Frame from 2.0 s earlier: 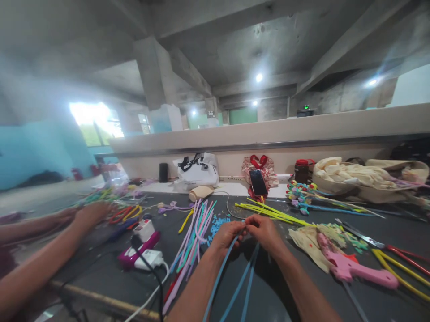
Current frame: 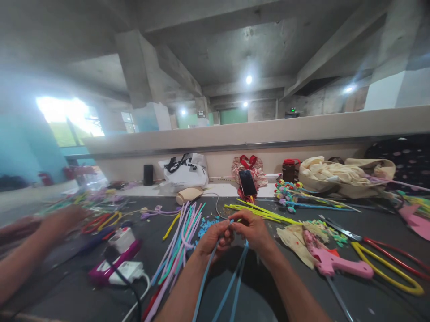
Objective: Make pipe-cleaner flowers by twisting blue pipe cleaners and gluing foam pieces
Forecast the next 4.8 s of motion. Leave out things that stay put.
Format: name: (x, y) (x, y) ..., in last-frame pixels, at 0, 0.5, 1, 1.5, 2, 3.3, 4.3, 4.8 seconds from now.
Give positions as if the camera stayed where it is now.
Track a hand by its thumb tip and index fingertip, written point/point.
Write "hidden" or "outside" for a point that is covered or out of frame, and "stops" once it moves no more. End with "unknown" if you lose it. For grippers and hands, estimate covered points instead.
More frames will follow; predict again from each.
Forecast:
bunch of blue pipe cleaners: (234, 278) (235, 278) (232, 287) stops
left hand: (231, 223)/(230, 229) (235, 225)/(234, 225) (236, 230)/(235, 229) (236, 226)/(236, 227) (234, 232)/(238, 234) (232, 233)/(234, 235) (236, 232)/(238, 234) (238, 227)/(239, 236)
right hand: (232, 225)/(230, 222) (235, 226)/(234, 231) (237, 227)/(234, 228) (238, 224)/(238, 225) (238, 230)/(238, 232) (236, 230)/(230, 232) (241, 230)/(236, 233) (242, 228)/(239, 231)

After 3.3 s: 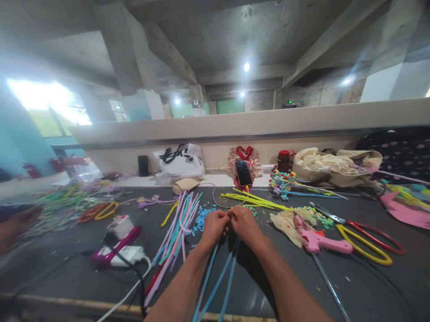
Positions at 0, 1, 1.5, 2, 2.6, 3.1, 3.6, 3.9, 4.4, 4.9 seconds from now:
bunch of blue pipe cleaners: (226, 268) (228, 266) (228, 267) (227, 267) (227, 267) (228, 266) (229, 260) (231, 258) (231, 256) (232, 253)
left hand: (228, 219)/(229, 221) (232, 218)/(233, 220) (233, 214)/(235, 221) (232, 220)/(233, 228) (233, 213)/(229, 222) (235, 217)/(234, 223) (234, 212)/(231, 223) stops
right hand: (232, 216)/(226, 218) (236, 217)/(232, 219) (237, 214)/(234, 218) (234, 218)/(232, 221) (238, 212)/(236, 214) (239, 211)/(238, 214) (233, 212)/(233, 212) (236, 211)/(233, 212) (235, 203)/(233, 209) (234, 204)/(230, 205)

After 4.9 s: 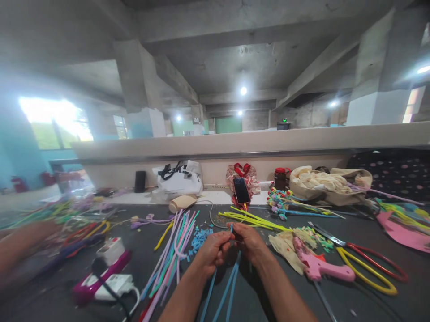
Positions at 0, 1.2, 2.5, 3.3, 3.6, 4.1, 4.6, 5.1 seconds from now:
left hand: (232, 233)/(233, 239) (235, 232)/(232, 241) (233, 233)/(230, 229) (231, 234)/(230, 237) (230, 232)/(229, 235) (230, 236)/(230, 239) (230, 233)/(229, 232) (230, 236)/(230, 239)
right hand: (232, 224)/(228, 226) (229, 228)/(230, 234) (230, 229)/(229, 229) (230, 232)/(230, 232) (230, 228)/(229, 231) (228, 229)/(230, 233) (234, 222)/(231, 228) (231, 230)/(229, 235)

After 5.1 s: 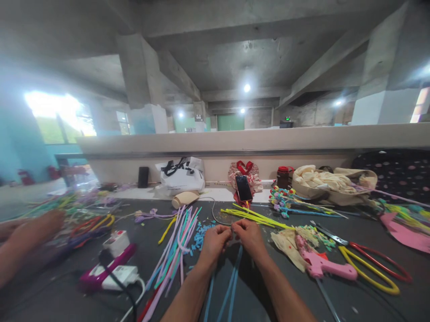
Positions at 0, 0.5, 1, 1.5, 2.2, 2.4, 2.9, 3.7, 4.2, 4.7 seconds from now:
bunch of blue pipe cleaners: (231, 280) (231, 284) (231, 279) (239, 269) (239, 268) (232, 266) (222, 280) (222, 279) (220, 284) (221, 282)
left hand: (232, 232)/(232, 235) (233, 233)/(233, 236) (237, 231)/(235, 237) (245, 260)/(244, 268) (237, 274)/(233, 273) (226, 275)/(227, 279) (222, 250)/(219, 252) (191, 243)/(195, 242) (229, 247)/(229, 250) (236, 239)/(233, 245)
right hand: (234, 226)/(232, 231) (234, 227)/(233, 232) (236, 222)/(236, 228) (250, 215)/(251, 219) (250, 219)/(247, 222) (248, 221)/(244, 225) (242, 227)/(239, 233) (242, 229)/(239, 234) (243, 231)/(240, 236) (243, 219)/(242, 225)

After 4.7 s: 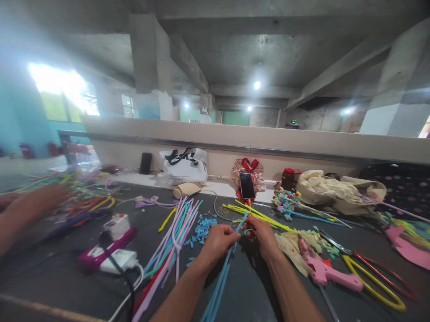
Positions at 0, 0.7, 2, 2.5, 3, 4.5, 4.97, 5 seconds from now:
bunch of blue pipe cleaners: (221, 278) (222, 285) (221, 286) (223, 285) (228, 282) (267, 248) stops
single blue pipe cleaner: hidden hidden (228, 282) (230, 279) (229, 279) (270, 282) (273, 277) (273, 277)
pink hot glue gun: (323, 271) (323, 271) (323, 271) (323, 271) (323, 271) (323, 261) (343, 244) (342, 244)
crumpled beige rag: (292, 250) (292, 250) (292, 250) (292, 250) (292, 250) (292, 250) (303, 251) (303, 251)
left hand: (239, 236)/(235, 242) (249, 244)/(246, 252) (241, 232)/(238, 238) (241, 231)/(236, 236) (242, 231)/(237, 237) (294, 254)/(290, 254) (294, 260)/(291, 260) (294, 258)/(291, 258)
right hand: (247, 217)/(245, 223) (246, 216)/(247, 220) (236, 221)/(239, 230) (237, 221)/(238, 227) (258, 242)/(253, 243) (334, 277)/(318, 261) (347, 256)/(342, 256) (348, 255)/(343, 256)

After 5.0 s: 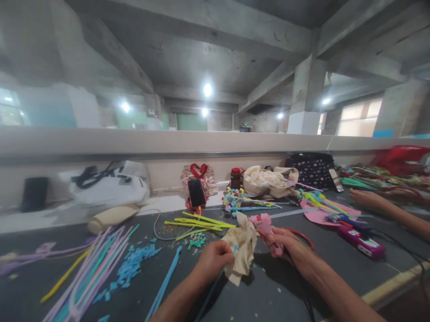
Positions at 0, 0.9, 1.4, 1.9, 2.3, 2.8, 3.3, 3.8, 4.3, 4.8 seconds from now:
single blue pipe cleaner: (214, 289) (166, 307) (164, 308) (242, 234) (242, 250) (239, 247) (232, 260) (247, 253) (240, 232) (217, 274)
pink hot glue gun: (267, 229) (262, 241) (271, 230) (262, 239) (261, 238) (266, 232) (263, 234) (277, 226) (277, 224) (253, 227)
crumpled beige rag: (241, 247) (245, 265) (243, 248) (239, 271) (241, 274) (243, 264) (242, 270) (240, 261) (234, 250) (234, 250)
left hand: (233, 258)/(231, 260) (245, 261)/(246, 266) (236, 264)/(240, 269) (241, 239)/(240, 241) (238, 258)/(240, 262) (236, 255)/(235, 259) (242, 242)/(239, 248) (242, 257)/(242, 263) (239, 238)/(238, 243) (232, 255)/(227, 262)
right hand: (269, 239)/(267, 240) (267, 242)/(267, 250) (275, 232)/(272, 239) (268, 243)/(264, 251) (265, 239)/(265, 249) (272, 234)/(270, 244) (265, 238)/(261, 243) (282, 231)/(280, 238) (281, 230)/(278, 236) (256, 231)/(249, 242)

